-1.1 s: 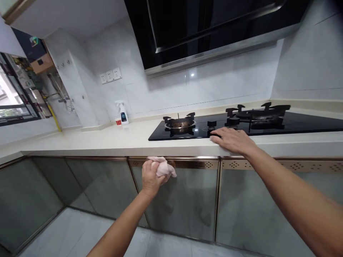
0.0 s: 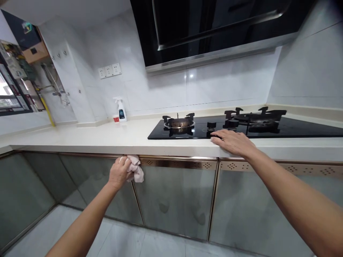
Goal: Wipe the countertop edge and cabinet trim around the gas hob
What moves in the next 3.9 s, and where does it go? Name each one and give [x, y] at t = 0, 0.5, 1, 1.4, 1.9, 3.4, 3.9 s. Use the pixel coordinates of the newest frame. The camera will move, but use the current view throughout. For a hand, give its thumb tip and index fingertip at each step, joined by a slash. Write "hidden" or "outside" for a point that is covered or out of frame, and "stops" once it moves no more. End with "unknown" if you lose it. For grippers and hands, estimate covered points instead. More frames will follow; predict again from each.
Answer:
pale pink cleaning cloth: [135, 168] [164, 171] [226, 175] [197, 174] [134, 170] [199, 157] [178, 153]
left hand: [135, 169]/[134, 164] [160, 170]/[160, 165] [223, 180]/[221, 163] [191, 171]/[193, 162] [131, 171]/[130, 159] [188, 152]/[188, 139] [189, 138]/[187, 134]
right hand: [213, 137]/[210, 136] [212, 137]/[210, 135] [213, 137]/[211, 135] [214, 138]/[211, 135] [213, 137]/[211, 135] [212, 137]/[210, 135] [173, 149]/[175, 126]

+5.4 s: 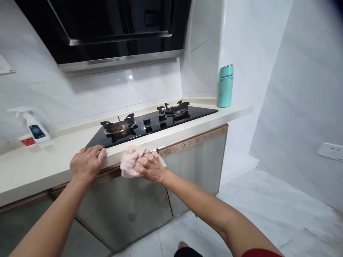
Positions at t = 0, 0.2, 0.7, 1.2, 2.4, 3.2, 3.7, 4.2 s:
pale pink cleaning cloth: [135, 161] [140, 166] [196, 143] [174, 154] [198, 152] [175, 175] [159, 191] [199, 157]
right hand: [137, 171]/[133, 169] [145, 170]/[139, 169] [196, 150]/[196, 141] [162, 165]/[163, 156] [181, 157]/[181, 150] unknown

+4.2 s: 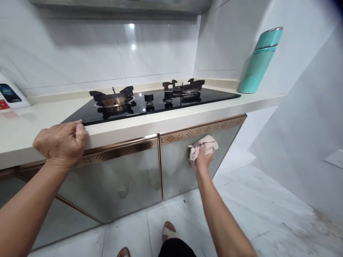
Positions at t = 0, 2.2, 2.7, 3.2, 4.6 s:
pale pink cleaning cloth: [202, 148] [158, 152] [137, 192] [130, 207] [113, 207]
left hand: [78, 126]/[79, 123] [108, 198]/[109, 190] [114, 196]/[127, 190] [103, 202]/[113, 191] [108, 196]/[114, 192]
right hand: [187, 147]/[193, 141] [158, 158]/[161, 150] unknown

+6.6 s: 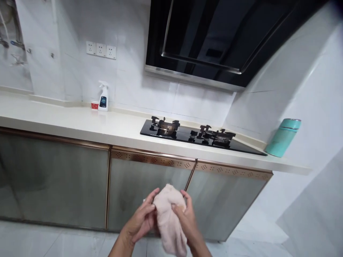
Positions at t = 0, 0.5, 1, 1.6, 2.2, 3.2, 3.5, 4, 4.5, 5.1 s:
pale pink cleaning cloth: [171, 217] [234, 143] [220, 150] [123, 138] [171, 142] [263, 154] [211, 145] [185, 142] [253, 155] [163, 140]
left hand: [155, 204]/[159, 190] [155, 199]/[155, 197] [163, 220]/[163, 213] [158, 224]/[161, 215] [156, 149]/[156, 141] [153, 142]/[151, 138] stops
right hand: [174, 206]/[180, 190] [238, 133]/[252, 127] [211, 138]/[213, 141] [116, 138]/[115, 131] [170, 150]/[171, 140] [266, 150]/[263, 151] [204, 147]/[206, 142] [187, 155]/[185, 141] [248, 152]/[247, 151] [157, 137]/[158, 137]

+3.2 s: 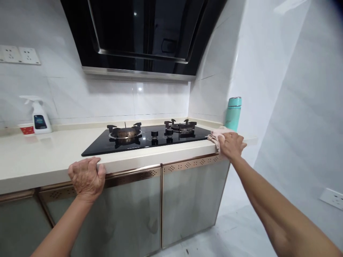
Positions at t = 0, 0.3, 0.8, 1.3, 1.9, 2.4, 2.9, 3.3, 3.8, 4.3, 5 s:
pale pink cleaning cloth: [220, 139] [171, 146] [140, 154] [212, 144] [111, 161] [119, 162] [95, 167] [13, 183] [101, 161] [127, 162] [42, 179]
left hand: [101, 165]/[100, 160] [102, 165]/[100, 160] [99, 167]/[98, 159] [102, 165]/[101, 161] [100, 166]/[99, 161] [145, 165]/[138, 147] [112, 166]/[104, 155] [34, 167]/[31, 161] [135, 161]/[130, 156] [140, 162]/[131, 151] [46, 168]/[42, 161]
right hand: [220, 135]/[219, 136] [164, 152]/[167, 144] [145, 168]/[141, 152] [207, 142]/[207, 140] [99, 161]/[106, 157] [157, 143]/[157, 146] [158, 147]/[156, 146] [156, 148]/[154, 147] [155, 149]/[155, 145] [139, 152]/[135, 151] [137, 156]/[136, 150]

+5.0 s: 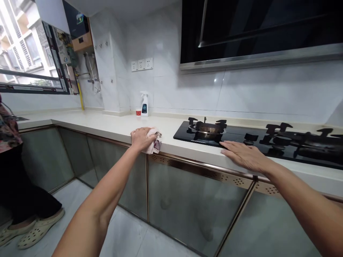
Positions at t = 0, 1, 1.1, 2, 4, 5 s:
pale pink cleaning cloth: [152, 141] [180, 148] [161, 144] [233, 155] [198, 147] [181, 145]
left hand: [155, 135]/[153, 130] [183, 153]/[180, 137] [164, 145]/[162, 133] [251, 170]/[242, 151] [201, 156]/[198, 140] [189, 149]/[181, 136]
right hand: [223, 151]/[219, 144] [231, 154]/[224, 147] [234, 152]/[225, 146] [242, 142]/[234, 148] unknown

